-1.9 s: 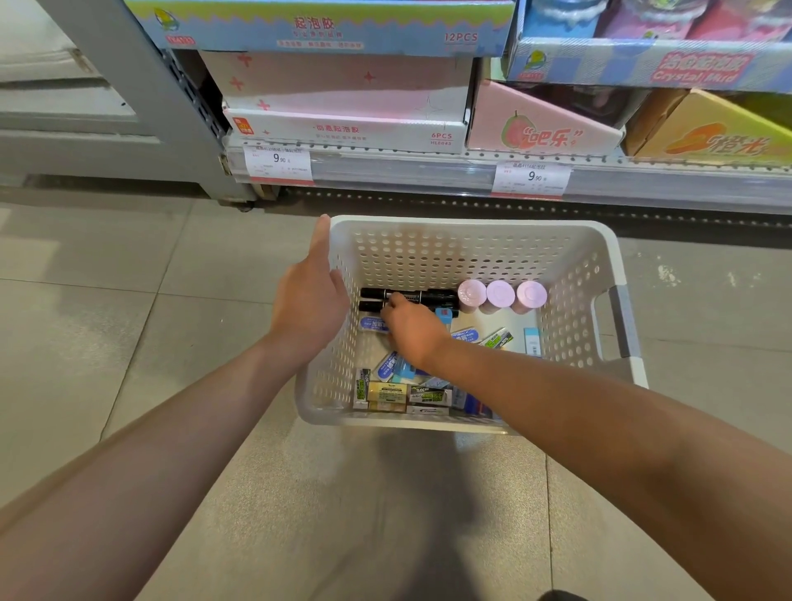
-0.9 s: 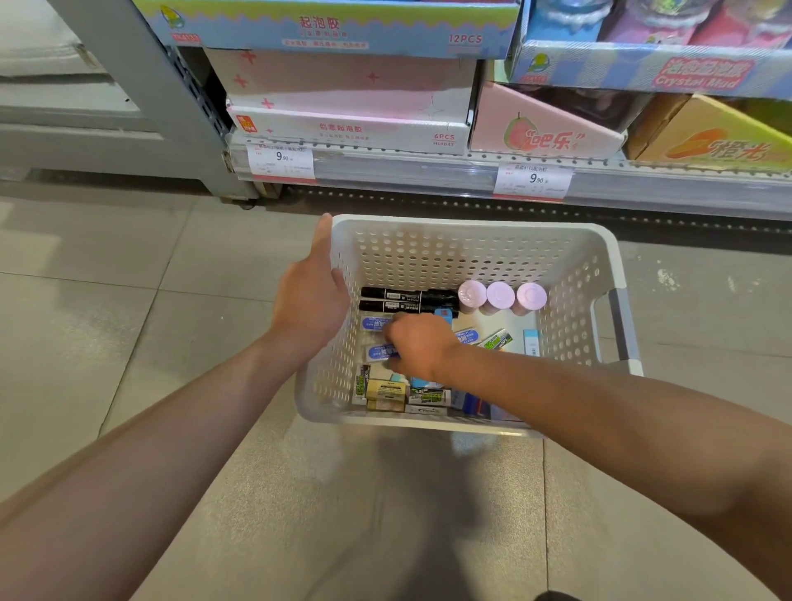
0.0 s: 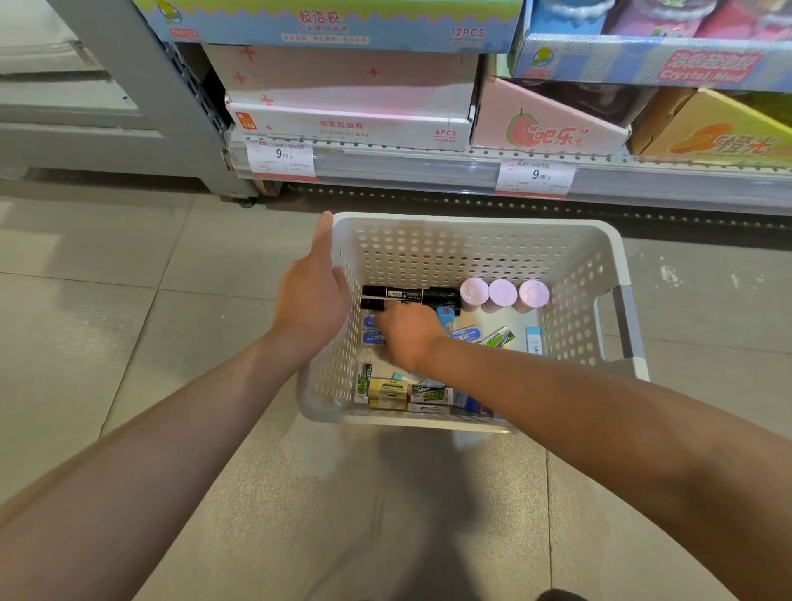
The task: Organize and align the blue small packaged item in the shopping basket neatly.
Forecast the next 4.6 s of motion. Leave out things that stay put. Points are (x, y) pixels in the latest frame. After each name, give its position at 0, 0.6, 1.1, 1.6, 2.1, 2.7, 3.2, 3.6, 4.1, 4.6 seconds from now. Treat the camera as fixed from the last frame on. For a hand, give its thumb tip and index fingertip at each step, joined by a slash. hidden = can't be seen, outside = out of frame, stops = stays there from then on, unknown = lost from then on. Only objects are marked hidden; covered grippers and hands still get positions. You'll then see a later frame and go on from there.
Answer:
white eraser with blue oval label: (465, 333) (465, 333) (465, 333) (457, 341) (428, 330) (394, 316) (379, 314) stops
right hand: (383, 337)/(384, 325) (392, 339)/(387, 320) (417, 318)/(417, 319) (472, 332)/(483, 340) (468, 330)/(443, 312) (401, 326)/(398, 306) (389, 320)/(386, 303) (393, 324)/(385, 308) (429, 315)/(420, 314) (497, 347)/(479, 345)

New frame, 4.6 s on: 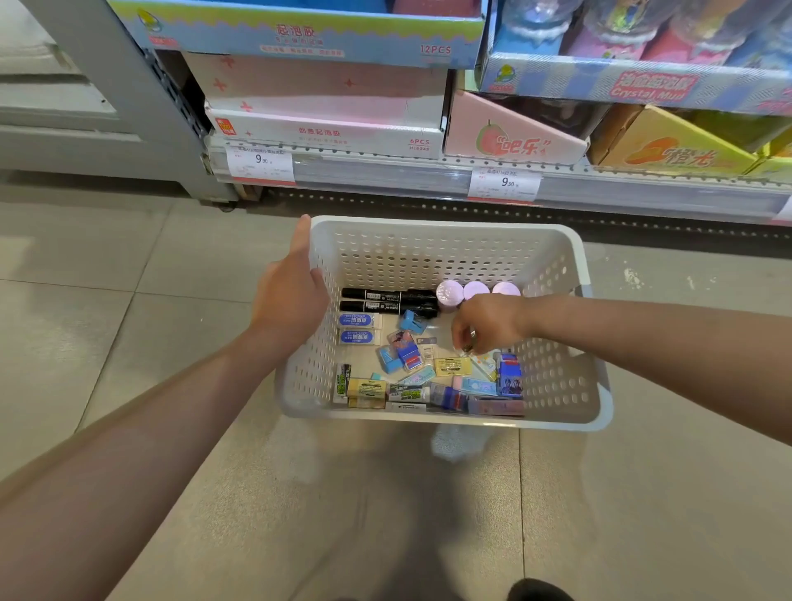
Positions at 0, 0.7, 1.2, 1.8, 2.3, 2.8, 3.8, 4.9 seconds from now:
dark blue cartoon-printed pack: (448, 398) (448, 398) (448, 398) (448, 398) (446, 400) (424, 341) (411, 357) (399, 325)
right hand: (472, 346)/(454, 344) (467, 343)/(455, 335) (440, 383)/(432, 366) (439, 390)/(431, 379) (433, 396)/(426, 390) (426, 351)/(429, 352) (428, 369)/(407, 352) (403, 333)/(394, 307)

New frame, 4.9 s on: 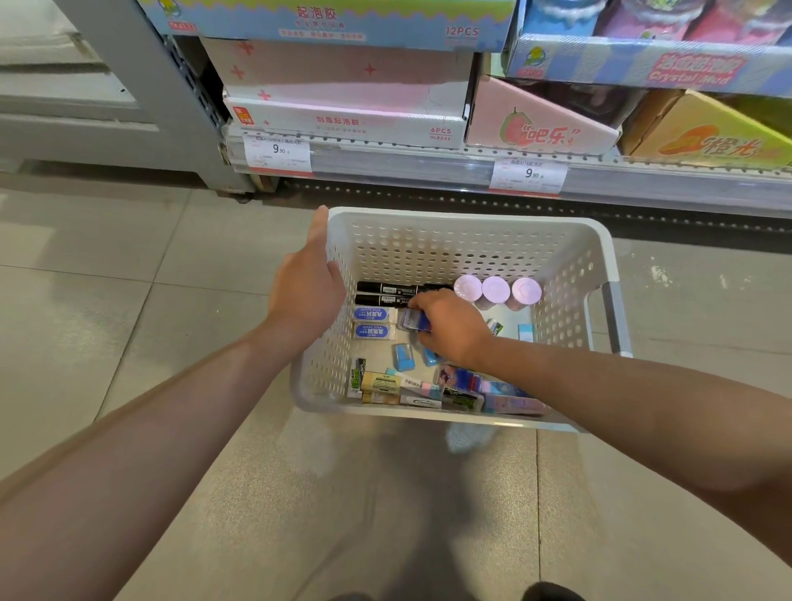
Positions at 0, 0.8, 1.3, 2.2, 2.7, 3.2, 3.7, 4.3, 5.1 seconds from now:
dark blue cartoon-printed pack: (415, 320) (407, 330) (435, 329) (413, 319) (408, 317) (408, 318) (416, 321) stops
dark blue cartoon-printed pack: (460, 378) (460, 378) (460, 378) (460, 378) (460, 378) (460, 378) (460, 378) (450, 376) (403, 366)
small light blue sharpener: (431, 356) (431, 356) (431, 356) (431, 356) (431, 356) (431, 356) (431, 356) (431, 356) (456, 337)
right hand: (419, 329)/(410, 302) (415, 339)/(408, 333) (435, 314)/(419, 327) (407, 328)/(414, 305) (411, 316)/(417, 304) (416, 319)/(417, 310) (447, 353)/(451, 345) (453, 371)/(459, 363) (404, 369)/(394, 357)

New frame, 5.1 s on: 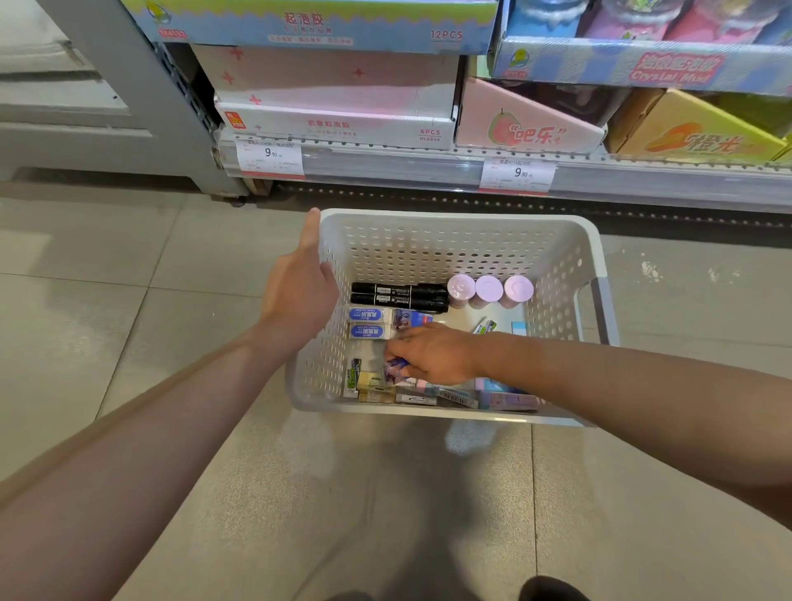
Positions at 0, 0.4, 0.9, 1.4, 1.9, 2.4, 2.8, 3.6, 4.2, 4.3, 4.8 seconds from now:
dark blue cartoon-printed pack: (398, 364) (448, 364) (421, 333) (411, 334) (408, 339) stops
dark blue cartoon-printed pack: (522, 376) (522, 376) (522, 376) (522, 376) (522, 376) (522, 376) (522, 376) (523, 379) (452, 354) (447, 349) (446, 330)
small light blue sharpener: (451, 335) (462, 327) hidden hidden hidden hidden hidden (465, 326) stops
eraser with black and green label: (484, 327) (498, 314) stops
right hand: (399, 367)/(389, 356) (448, 362)/(445, 351) (420, 331)/(409, 333) (416, 344)/(410, 322) (408, 347)/(416, 321) (415, 346)/(417, 320) (443, 341)/(433, 334) (513, 376)/(498, 339) (453, 355)/(432, 335) (451, 355)/(422, 332) (437, 332)/(422, 315)

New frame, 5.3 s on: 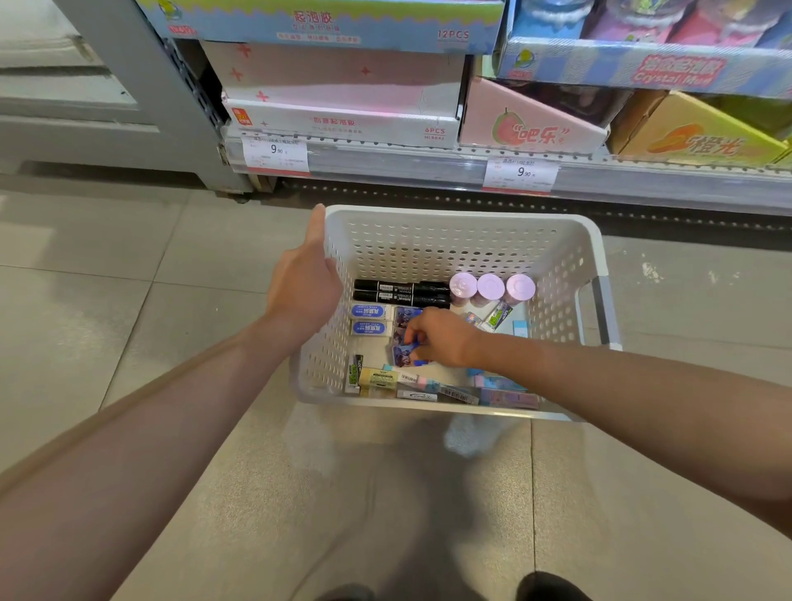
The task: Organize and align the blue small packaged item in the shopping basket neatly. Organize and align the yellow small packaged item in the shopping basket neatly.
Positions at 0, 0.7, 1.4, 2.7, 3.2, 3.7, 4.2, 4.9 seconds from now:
eraser with black and green label: (459, 394) (459, 394) (459, 394) (459, 394) (456, 393) (444, 355) (362, 355) (370, 325)
right hand: (415, 351)/(408, 341) (405, 361)/(399, 331) (415, 367)/(384, 345) (469, 383)/(463, 381) (457, 380)/(449, 382) (450, 346)/(436, 349) (370, 360)/(348, 346) (367, 331)/(379, 323)

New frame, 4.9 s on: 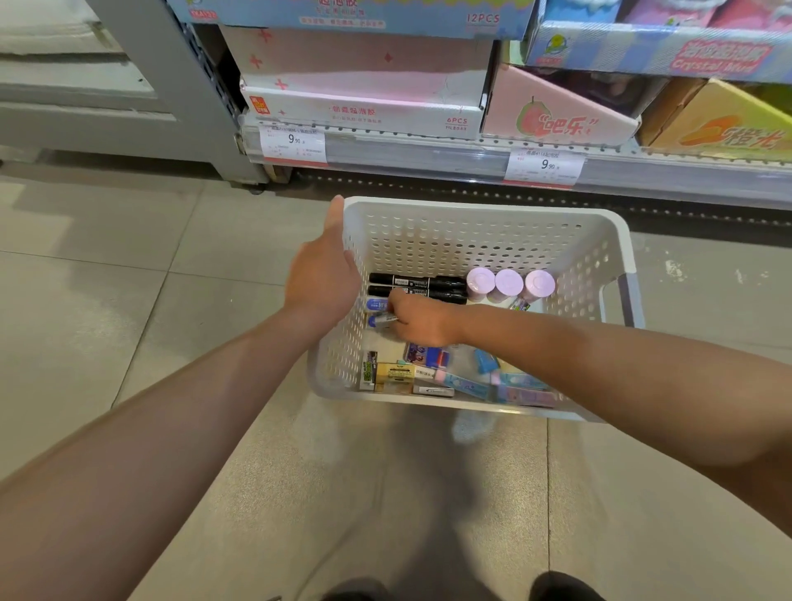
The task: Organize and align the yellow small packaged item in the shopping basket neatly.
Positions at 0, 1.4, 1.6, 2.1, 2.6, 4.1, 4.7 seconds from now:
eraser with black and green label: (385, 320) hidden hidden hidden (381, 335) stops
eraser with black and green label: (369, 371) (369, 371) (369, 373) (368, 360) (388, 315) (377, 350) (382, 351)
right hand: (382, 325)/(394, 317) (377, 336)/(381, 341) (373, 344)/(379, 345) (366, 356)/(366, 346) (388, 312)/(384, 310) (388, 352)/(386, 335) (413, 347)/(407, 342)

